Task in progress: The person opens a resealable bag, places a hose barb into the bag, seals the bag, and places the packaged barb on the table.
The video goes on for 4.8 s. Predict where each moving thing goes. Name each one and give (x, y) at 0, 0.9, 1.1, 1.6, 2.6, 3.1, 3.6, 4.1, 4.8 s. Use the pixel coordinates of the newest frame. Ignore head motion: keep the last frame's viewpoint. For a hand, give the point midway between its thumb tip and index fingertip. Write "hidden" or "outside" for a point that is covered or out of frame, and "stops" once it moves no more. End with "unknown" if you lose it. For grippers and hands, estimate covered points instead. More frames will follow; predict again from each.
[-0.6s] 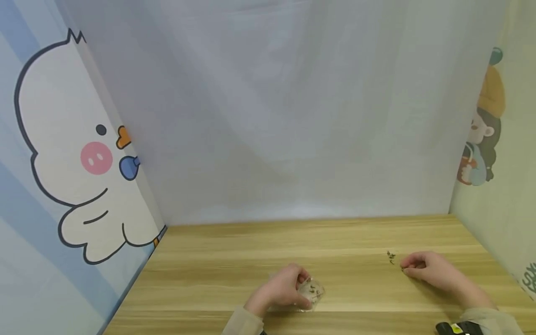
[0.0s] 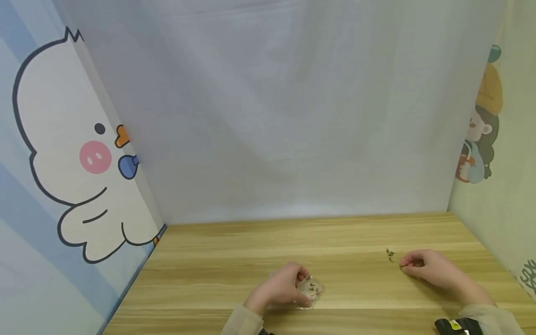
small metal hose barb: (401, 267) (401, 268) (401, 267) (401, 267) (372, 274) (336, 281) (317, 282) (312, 285) (312, 287)
right hand: (390, 260) (390, 261) (390, 261) (390, 261) (363, 269) (330, 276) (312, 277) (308, 279) (308, 280)

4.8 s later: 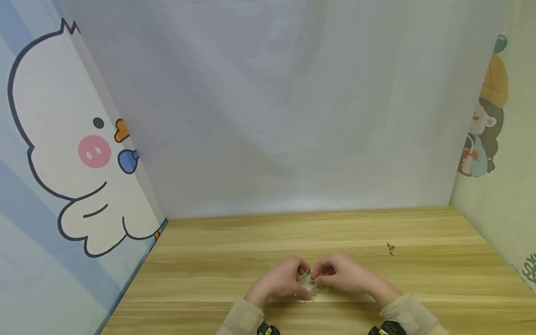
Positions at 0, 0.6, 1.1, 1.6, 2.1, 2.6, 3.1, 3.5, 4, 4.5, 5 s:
right hand: (308, 274) (317, 267) (326, 262) (343, 258) (361, 255) (381, 250) stops

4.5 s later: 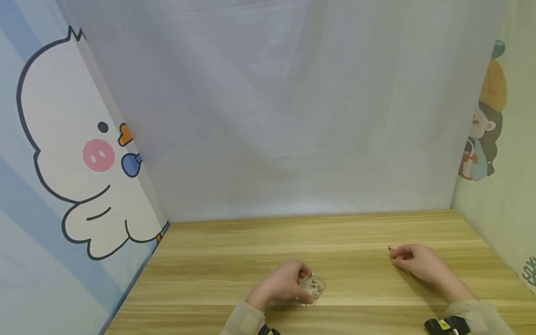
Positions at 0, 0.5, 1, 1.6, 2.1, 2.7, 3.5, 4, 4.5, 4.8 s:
small metal hose barb: (392, 260) (391, 260) (389, 261) (387, 261) (378, 264) (355, 272) (324, 280) (315, 281) stops
right hand: (381, 253) (380, 254) (380, 255) (378, 255) (369, 260) (347, 268) (319, 275) (310, 276) stops

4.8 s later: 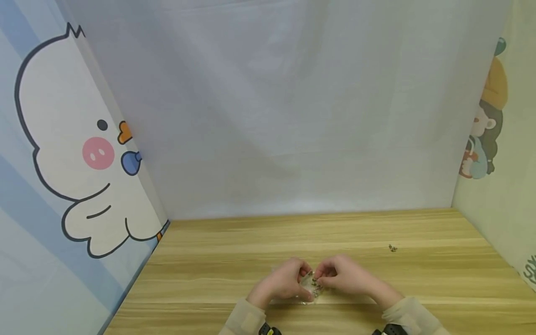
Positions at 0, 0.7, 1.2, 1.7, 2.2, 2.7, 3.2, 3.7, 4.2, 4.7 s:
right hand: (311, 274) (318, 273) (334, 260) (356, 248) (380, 240) (382, 245) stops

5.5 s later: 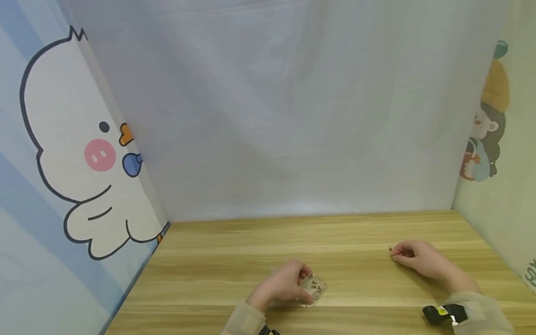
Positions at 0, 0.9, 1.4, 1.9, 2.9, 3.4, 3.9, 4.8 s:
small metal hose barb: (392, 257) (385, 259) (365, 267) (347, 275) (316, 280) (315, 280) (316, 281) hidden
right hand: (382, 251) (375, 253) (356, 262) (339, 270) (309, 275) (310, 275) (311, 275) (317, 271)

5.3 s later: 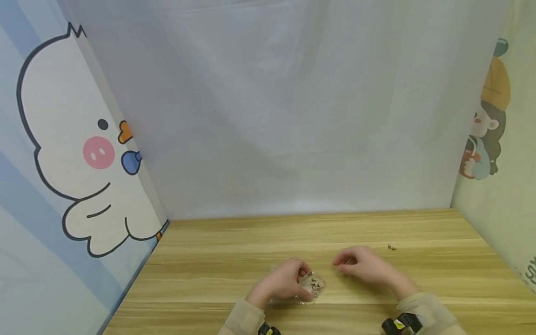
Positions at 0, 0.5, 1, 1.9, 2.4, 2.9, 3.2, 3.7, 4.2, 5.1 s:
small metal hose barb: (394, 248) hidden hidden (393, 249) (393, 251) (395, 253) (397, 254) (397, 253) (392, 254) (319, 276)
right hand: (328, 262) (349, 251) (379, 241) (382, 245) (382, 246) (383, 247) (385, 247) (386, 246) (382, 248) (313, 271)

